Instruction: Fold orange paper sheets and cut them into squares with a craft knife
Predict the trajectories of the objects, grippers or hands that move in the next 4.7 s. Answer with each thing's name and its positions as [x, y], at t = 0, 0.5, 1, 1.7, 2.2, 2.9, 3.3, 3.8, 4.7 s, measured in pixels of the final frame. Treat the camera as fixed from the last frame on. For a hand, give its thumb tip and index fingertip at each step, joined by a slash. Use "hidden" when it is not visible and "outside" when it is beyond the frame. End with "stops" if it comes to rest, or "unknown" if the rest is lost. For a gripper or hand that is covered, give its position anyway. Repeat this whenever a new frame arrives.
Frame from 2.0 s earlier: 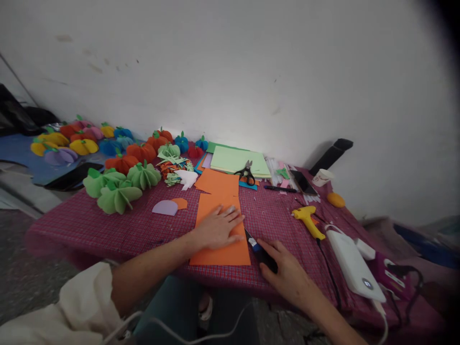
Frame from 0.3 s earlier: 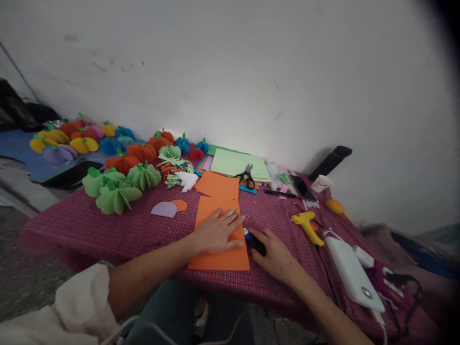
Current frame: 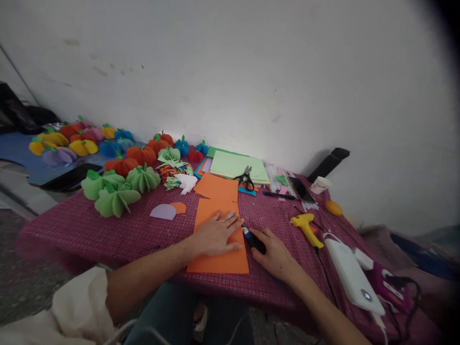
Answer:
black and blue craft knife: [256, 242] [259, 248] [257, 244] [256, 238] [256, 238] [256, 233] [256, 232] [256, 230] [254, 225]
left hand: [241, 247]/[244, 220] [243, 237]/[246, 215] [241, 235]/[244, 215] unknown
right hand: [255, 247]/[248, 229] [260, 255]/[253, 234] [256, 249]/[250, 231] [255, 243]/[249, 225] [257, 243]/[250, 225] [256, 238]/[249, 222] [255, 238]/[249, 222] [256, 235]/[250, 220] [251, 229]/[247, 215]

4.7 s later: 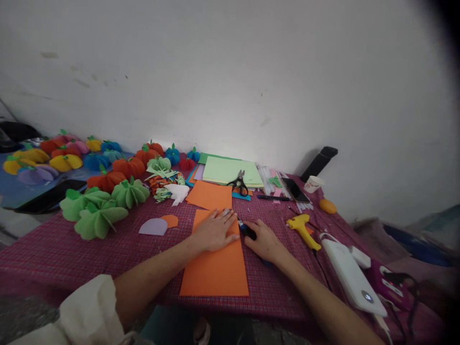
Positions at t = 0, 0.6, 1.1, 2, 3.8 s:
black and blue craft knife: [250, 233] [250, 232] [270, 220] [275, 224] [275, 224]
orange paper sheet: hidden hidden [216, 256] [217, 250] [215, 206]
right hand: [247, 237]/[242, 223] [248, 235]/[243, 221] [267, 223]/[267, 210] [230, 220]/[232, 216] [251, 207]/[243, 211]

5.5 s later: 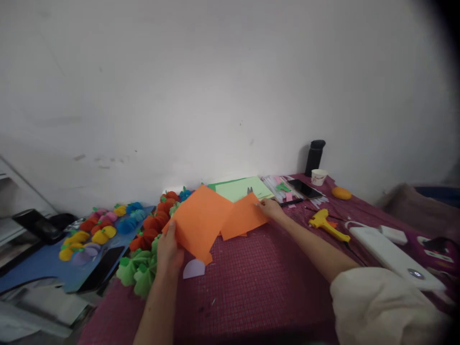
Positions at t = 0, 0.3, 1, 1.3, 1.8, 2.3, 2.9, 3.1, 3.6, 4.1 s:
orange paper sheet: [201, 221] [214, 254] [254, 252] [254, 250] [254, 259] [258, 257] [254, 255] [254, 254] [252, 259] [256, 267]
left hand: [175, 223]/[179, 218] [193, 254]/[200, 247] [241, 247]/[244, 247] [242, 245]/[246, 244] [237, 248]/[239, 244] [232, 246]/[238, 244] [227, 240]/[231, 234] [226, 233]/[232, 234] [239, 239]/[240, 246] [250, 248]/[249, 255]
right hand: [252, 205]/[256, 210] [245, 235]/[234, 252] [264, 237]/[263, 243] [264, 240]/[261, 244] [267, 240]/[261, 237] [268, 236]/[266, 235] [267, 236]/[264, 239] [267, 236]/[263, 239] [265, 238]/[261, 242] [264, 241]/[261, 245]

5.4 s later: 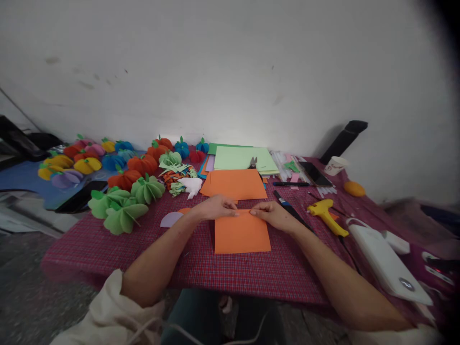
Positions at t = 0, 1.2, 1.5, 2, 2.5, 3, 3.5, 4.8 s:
orange paper sheet: [241, 232] [252, 212] [250, 213] [249, 213] [248, 209] [247, 214] [254, 219] [256, 219]
left hand: [239, 212]/[235, 216] [242, 198]/[244, 192] [243, 198]/[246, 191] [244, 195]/[236, 184] [237, 190]/[233, 180] [241, 195]/[240, 194] [253, 205]/[250, 211] [249, 199]/[236, 176]
right hand: [251, 211]/[250, 216] [272, 197]/[263, 204] [269, 195]/[265, 205] [269, 194]/[265, 203] [271, 192]/[266, 201] [268, 195]/[264, 192] [267, 203]/[268, 203] [266, 201]/[274, 190]

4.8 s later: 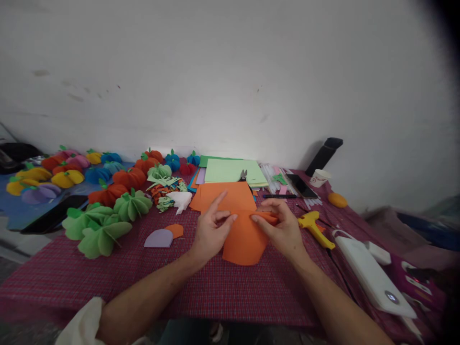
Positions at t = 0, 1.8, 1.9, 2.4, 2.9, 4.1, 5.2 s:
orange paper sheet: [245, 237] [257, 219] [263, 213] [255, 219] [255, 220] [235, 223] [228, 214]
right hand: [254, 217]/[262, 206] [265, 207]/[262, 203] [271, 202]/[270, 198] [263, 208]/[260, 203] [262, 207]/[259, 203] [248, 218]/[251, 227] [244, 232]/[239, 237]

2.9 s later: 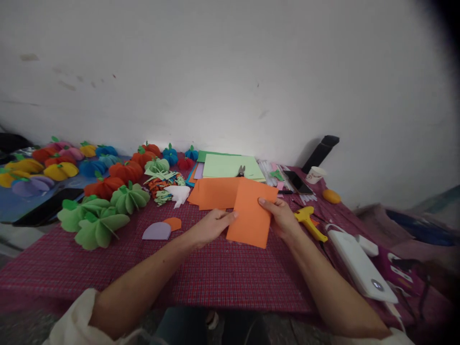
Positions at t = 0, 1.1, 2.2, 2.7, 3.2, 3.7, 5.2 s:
orange paper sheet: [252, 213] [233, 215] [226, 208] [236, 261] [231, 292] [222, 271] [219, 247]
right hand: [259, 201]/[256, 197] [246, 211]/[249, 220] [242, 224]/[237, 229] [247, 239]/[257, 248] [239, 265]/[250, 265] [249, 250]/[254, 261] [244, 238]/[250, 246]

